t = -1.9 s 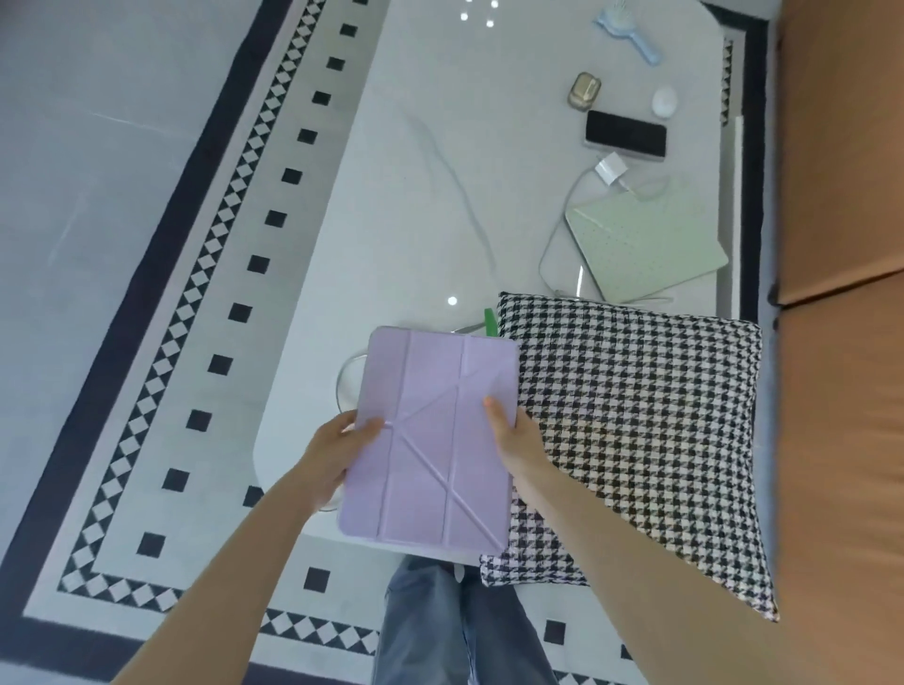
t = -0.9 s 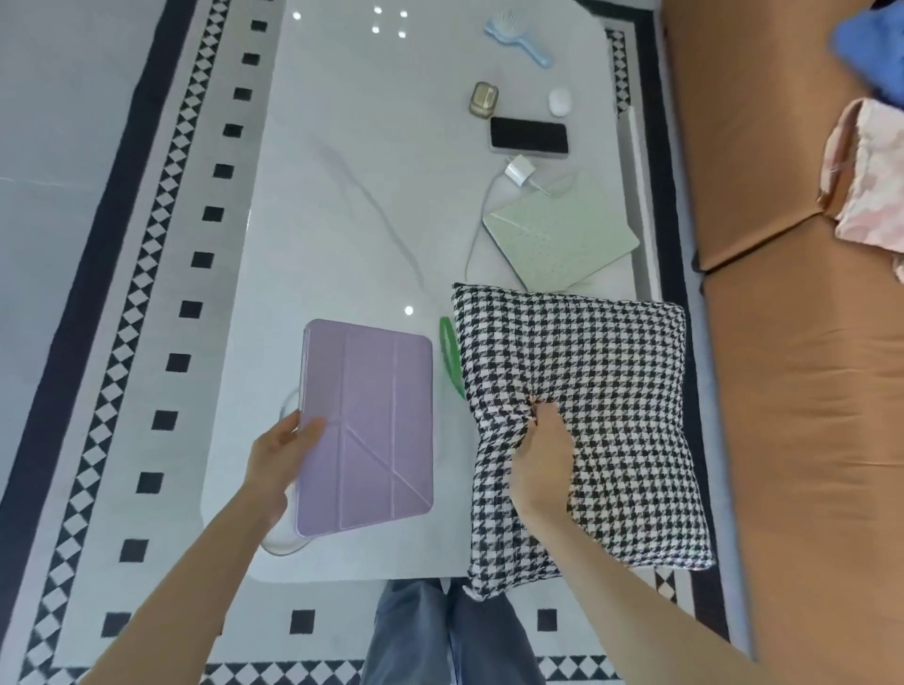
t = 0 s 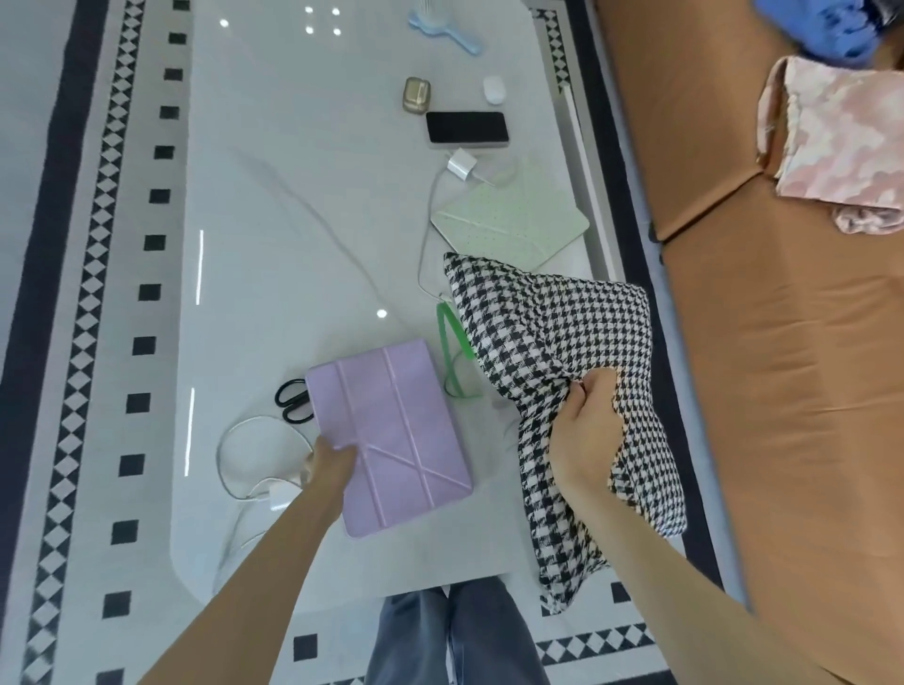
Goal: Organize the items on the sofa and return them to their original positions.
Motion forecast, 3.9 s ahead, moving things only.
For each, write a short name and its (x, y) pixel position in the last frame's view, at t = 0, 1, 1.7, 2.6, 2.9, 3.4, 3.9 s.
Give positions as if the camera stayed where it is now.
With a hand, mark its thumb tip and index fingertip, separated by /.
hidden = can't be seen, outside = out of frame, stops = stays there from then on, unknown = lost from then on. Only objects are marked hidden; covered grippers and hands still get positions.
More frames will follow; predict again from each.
black-and-white houndstooth cushion: (572, 410) (602, 385) (846, 411) outside outside outside outside
left hand: (358, 443)/(340, 438) (451, 328)/(415, 341) (893, 299)/(844, 301) outside outside outside outside
right hand: (581, 387)/(577, 384) (643, 373)/(631, 374) outside outside outside outside outside

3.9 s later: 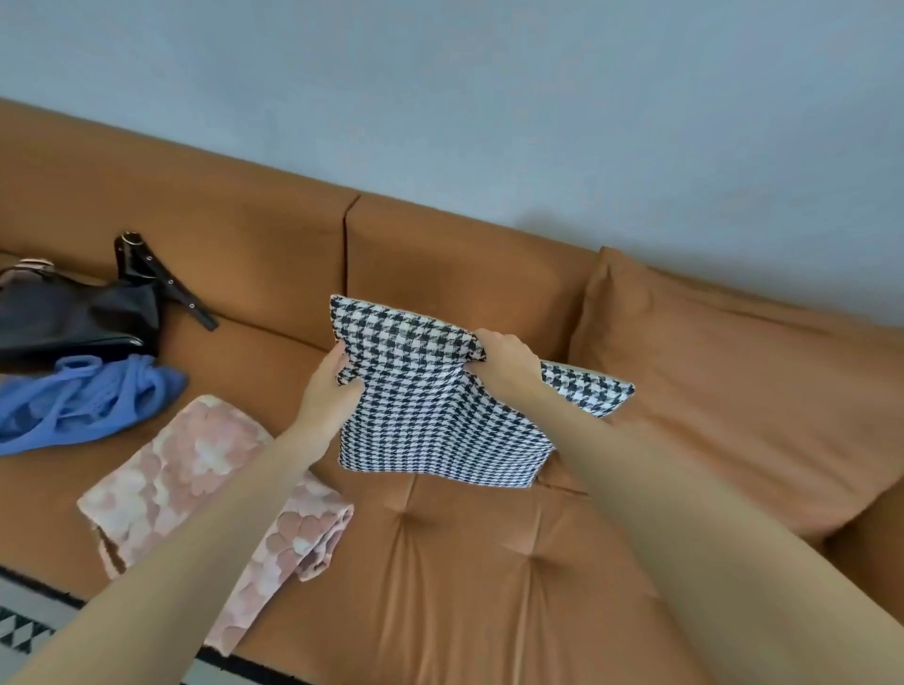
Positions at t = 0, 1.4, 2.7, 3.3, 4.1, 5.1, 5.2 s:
black-and-white houndstooth cushion: (445, 400) (459, 360) stops
folded pink floral blanket: (205, 501) (205, 501) (226, 510) (240, 478) (258, 477) (450, 597) (505, 628)
left hand: (364, 378)/(346, 337) (426, 344)/(423, 314) (183, 474)/(147, 432) (199, 426)/(190, 430) (234, 421)/(217, 444) (433, 494)/(397, 476) (488, 516)/(446, 494)
right hand: (469, 360)/(479, 351) (526, 337)/(527, 300) (234, 554)/(257, 570) (284, 498)/(313, 500) (283, 490)/(303, 502) (517, 626)/(533, 642) (578, 665)/(588, 679)

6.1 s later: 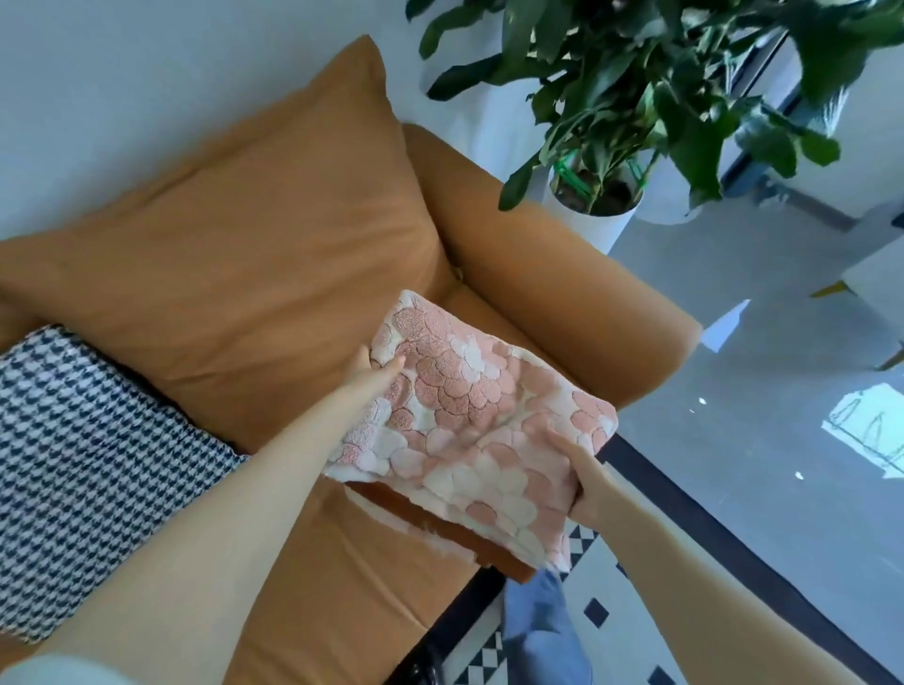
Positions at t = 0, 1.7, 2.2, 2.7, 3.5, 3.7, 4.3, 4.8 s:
folded pink floral blanket: (466, 431) (479, 352) (475, 361) (475, 361) (475, 361) (475, 361) hidden hidden
left hand: (406, 353)/(373, 343) (426, 365)/(414, 367) (323, 344)/(311, 320) outside unknown
right hand: (534, 426)/(547, 447) (512, 361)/(502, 336) (436, 311)/(418, 292) (72, 563)/(52, 509) unknown

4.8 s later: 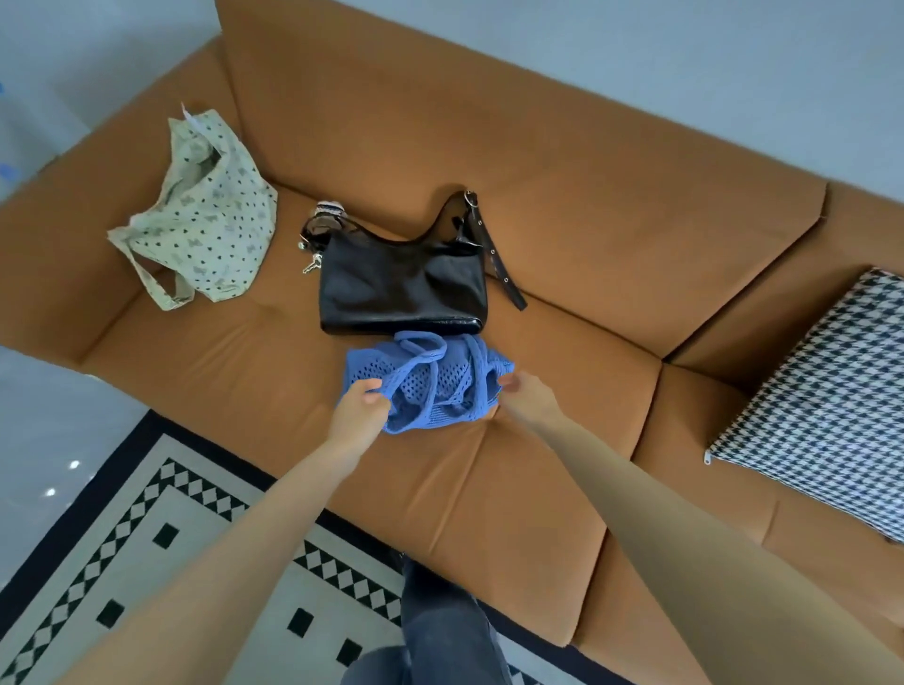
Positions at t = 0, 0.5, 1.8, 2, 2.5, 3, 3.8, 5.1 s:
blue knitted bag: (428, 381) (423, 385) (407, 369) (384, 346) (260, 310) (172, 259) (228, 224) (195, 229)
black leather handbag: (403, 284) (403, 284) (403, 284) (403, 284) (403, 284) (403, 284) (403, 284) (402, 331)
left hand: (382, 398)/(381, 377) (406, 389)/(390, 368) (344, 309)/(347, 311) (281, 259)/(285, 265) (131, 230)/(108, 229) outside/(17, 196) (150, 187)/(155, 153) (305, 278)/(303, 276)
right hand: (503, 395)/(500, 380) (471, 375)/(487, 354) (430, 325)/(427, 326) (397, 259)/(387, 264) (242, 168)/(226, 170) (175, 186)/(186, 168) (254, 133)/(262, 128) (402, 265)/(404, 255)

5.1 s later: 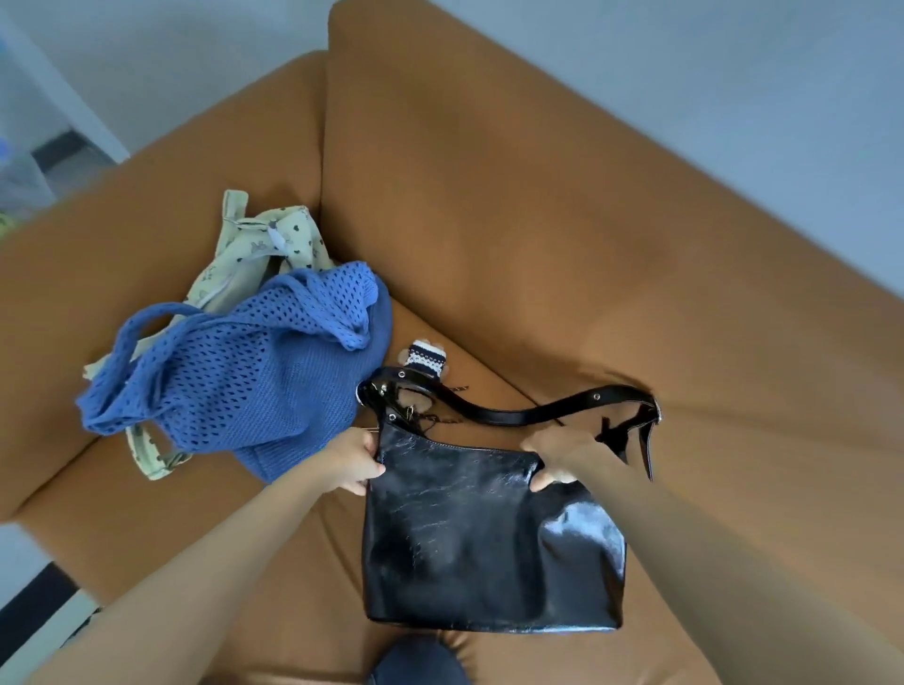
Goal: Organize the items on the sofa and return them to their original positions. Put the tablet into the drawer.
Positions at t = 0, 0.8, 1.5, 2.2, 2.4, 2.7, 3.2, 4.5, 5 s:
black leather handbag: (492, 537) (377, 438) (370, 410) (375, 356) (375, 356) (375, 356) hidden hidden hidden
left hand: (378, 468)/(375, 460) (267, 467)/(259, 485) (201, 437)/(224, 414) outside unknown
right hand: (531, 483)/(526, 446) (409, 359)/(357, 316) (391, 406)/(385, 364) outside unknown

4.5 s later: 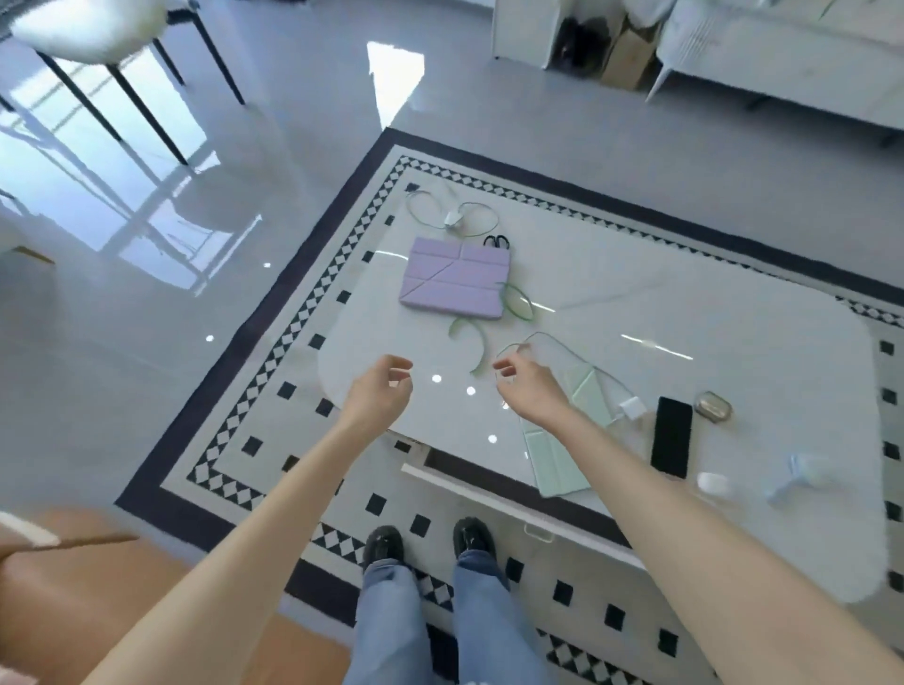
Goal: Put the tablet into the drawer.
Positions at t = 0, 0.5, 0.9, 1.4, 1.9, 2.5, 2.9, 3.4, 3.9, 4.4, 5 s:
white table drawer: (530, 511) (530, 511) (530, 511) (548, 531) (536, 561) stops
light green dotted tablet: (568, 435) (568, 435) (568, 435) (568, 435) (568, 435) (568, 435) (568, 430) (567, 427) (569, 433) (544, 442) (456, 510)
left hand: (403, 375)/(407, 362) (442, 408)/(453, 400) (453, 441)/(468, 432) (421, 491)/(436, 477) (415, 501)/(430, 484) (445, 481)/(463, 465) (472, 466)/(485, 451) (469, 465)/(482, 451) (466, 463)/(478, 448) (443, 442)/(464, 439) (414, 505)/(418, 488)
right hand: (501, 381)/(495, 368) (492, 454)/(483, 451) (468, 486)/(466, 484) (462, 520)/(459, 511) (450, 558)/(450, 544) (530, 503)/(536, 495) (550, 477)/(541, 487) (552, 471)/(555, 472) (544, 481)/(552, 479) (557, 526)/(557, 511) (500, 579)/(500, 558)

